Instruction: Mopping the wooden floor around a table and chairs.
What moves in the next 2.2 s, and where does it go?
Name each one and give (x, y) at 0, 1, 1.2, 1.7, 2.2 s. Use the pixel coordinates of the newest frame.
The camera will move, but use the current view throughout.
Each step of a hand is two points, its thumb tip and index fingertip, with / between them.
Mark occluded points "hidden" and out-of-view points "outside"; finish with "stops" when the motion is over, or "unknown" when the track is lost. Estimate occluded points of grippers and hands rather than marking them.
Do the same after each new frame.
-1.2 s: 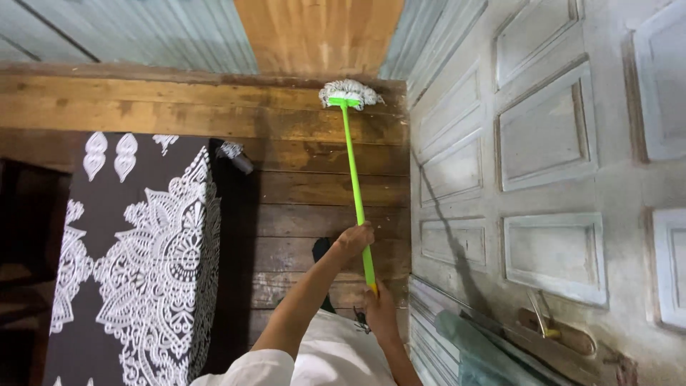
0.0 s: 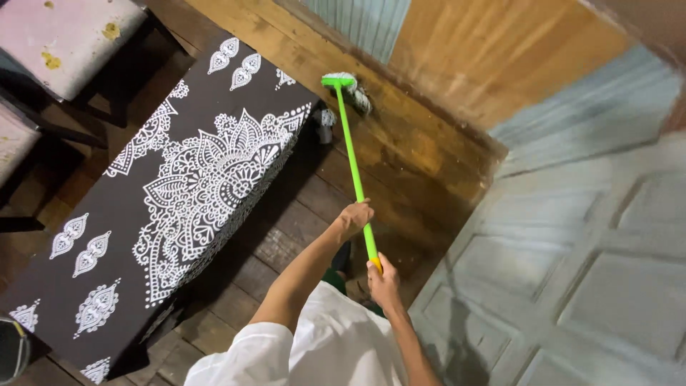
green-handled string mop: (354, 166) (326, 79) (320, 66) (286, 65) (257, 64)
left hand: (366, 217)/(365, 218) (363, 119)/(363, 119) (360, 106)/(361, 108) (323, 96)/(325, 97) (298, 93)/(301, 91)
right hand: (369, 262)/(367, 260) (386, 122)/(381, 123) (380, 101)/(374, 102) (333, 74)/(332, 78) (302, 69)/(303, 74)

